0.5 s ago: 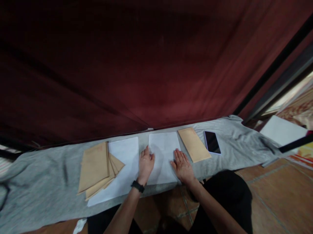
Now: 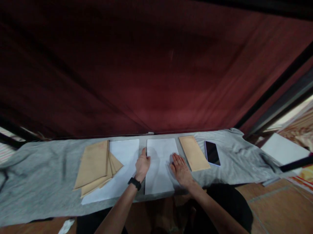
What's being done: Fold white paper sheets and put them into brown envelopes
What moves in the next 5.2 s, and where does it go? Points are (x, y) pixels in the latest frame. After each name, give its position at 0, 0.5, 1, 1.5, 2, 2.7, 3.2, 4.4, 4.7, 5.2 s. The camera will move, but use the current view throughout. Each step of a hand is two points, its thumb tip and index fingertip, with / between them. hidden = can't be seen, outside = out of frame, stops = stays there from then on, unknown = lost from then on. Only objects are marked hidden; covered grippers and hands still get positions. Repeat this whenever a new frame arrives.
white paper sheet: (162, 165) (162, 165) (162, 165) (165, 162) (164, 164) (164, 162) (162, 164) (161, 156) stops
left hand: (148, 158)/(145, 150) (168, 150)/(166, 144) (155, 150)/(151, 143) (158, 182)/(161, 168) (158, 188)/(154, 173) (155, 189)/(160, 179) (152, 186)/(153, 182) (146, 161)/(145, 164) (146, 159)/(145, 162) (146, 157)/(145, 160)
right hand: (171, 166)/(172, 156) (166, 158)/(163, 150) (168, 153)/(171, 145) (161, 180)/(160, 167) (174, 179)/(175, 165) (177, 193)/(168, 179) (182, 172)/(183, 178) (176, 155)/(176, 158) stops

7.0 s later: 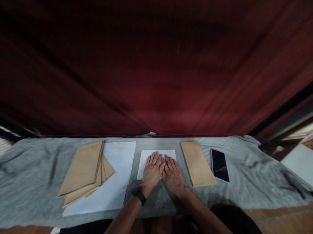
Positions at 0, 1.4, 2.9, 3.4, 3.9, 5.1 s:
left hand: (163, 164)/(162, 156) (152, 165)/(149, 154) (169, 176)/(165, 164) (148, 178)/(142, 166) (159, 165)/(159, 155) (149, 162)/(144, 153)
right hand: (162, 170)/(162, 159) (161, 160)/(164, 151) (167, 179)/(165, 166) (168, 178)/(173, 165) (164, 163)/(163, 154) (159, 167)/(163, 157)

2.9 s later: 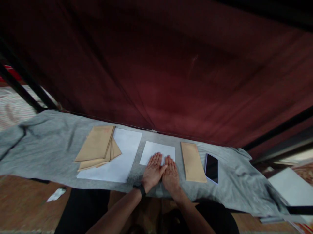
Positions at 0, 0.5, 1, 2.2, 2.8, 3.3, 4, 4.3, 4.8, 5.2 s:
left hand: (167, 167)/(165, 156) (149, 165)/(145, 154) (160, 156)/(161, 148) (151, 152)/(148, 144) (153, 152)/(150, 144) (153, 153)/(149, 144) (155, 155)/(153, 146) (152, 155)/(149, 145) (153, 154)/(150, 145) (159, 155)/(157, 146)
right hand: (165, 169)/(165, 158) (166, 168)/(172, 158) (165, 155)/(165, 148) (160, 159)/(164, 151) (157, 157)/(160, 149) (165, 155)/(170, 148) (166, 155)/(170, 148) (168, 156)/(174, 150) (159, 161)/(162, 152) (162, 160)/(165, 152)

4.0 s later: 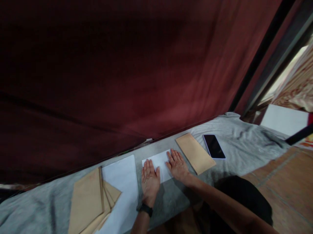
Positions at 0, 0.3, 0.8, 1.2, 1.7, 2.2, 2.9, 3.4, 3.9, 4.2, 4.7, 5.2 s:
white paper sheet: (159, 167) (160, 166) (160, 166) (160, 165) (161, 166) (162, 165) (161, 167) (163, 172) stops
left hand: (157, 169)/(150, 161) (154, 172)/(146, 164) (154, 170)/(147, 163) (161, 167)/(155, 159) (158, 170)/(150, 162) (170, 177)/(162, 163) (161, 170)/(161, 167) (169, 186)/(170, 181) (168, 174)/(165, 165) (165, 172)/(164, 160) (158, 172)/(154, 163) (149, 176)/(145, 167)
right hand: (167, 163)/(168, 153) (170, 162)/(173, 152) (164, 173)/(162, 163) (166, 170)/(166, 160) (178, 163)/(178, 158) (171, 160)/(173, 163) (177, 163)/(175, 156) (182, 167)/(178, 155) (175, 165)/(172, 156) (166, 172)/(163, 162) stops

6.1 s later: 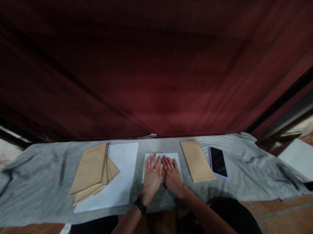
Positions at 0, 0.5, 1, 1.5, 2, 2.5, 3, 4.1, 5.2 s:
left hand: (160, 166)/(159, 158) (159, 165)/(156, 156) (158, 166)/(154, 156) (159, 166)/(153, 156) (158, 167)/(156, 157) (158, 166)/(153, 156) (158, 166)/(154, 156) (176, 165)/(176, 156) (159, 168)/(155, 158)
right hand: (163, 171)/(161, 160) (167, 167)/(170, 157) (164, 171)/(164, 161) (169, 169)/(172, 159) (164, 167)/(164, 158) (169, 171)/(172, 160) (168, 169)/(173, 158) (171, 170)/(171, 158) (165, 170)/(168, 159)

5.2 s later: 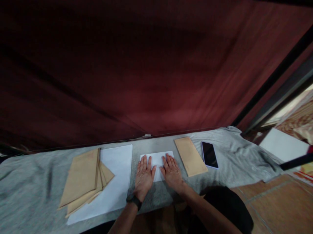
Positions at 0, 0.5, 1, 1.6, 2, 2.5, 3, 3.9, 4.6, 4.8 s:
left hand: (154, 167)/(150, 157) (152, 170)/(146, 161) (162, 190)/(158, 175) (154, 197)/(148, 182) (162, 189)/(160, 174) (163, 169)/(161, 158) (164, 171)/(161, 158) (163, 168)/(161, 158) (160, 173)/(161, 162) (156, 171)/(159, 159)
right hand: (161, 168)/(163, 158) (165, 167)/(168, 156) (163, 172)/(163, 160) (166, 182)/(168, 168) (169, 180)/(172, 167) (169, 180)/(171, 167) (170, 180)/(171, 167) (172, 180)/(171, 167) (164, 173)/(162, 163) (159, 172)/(157, 162)

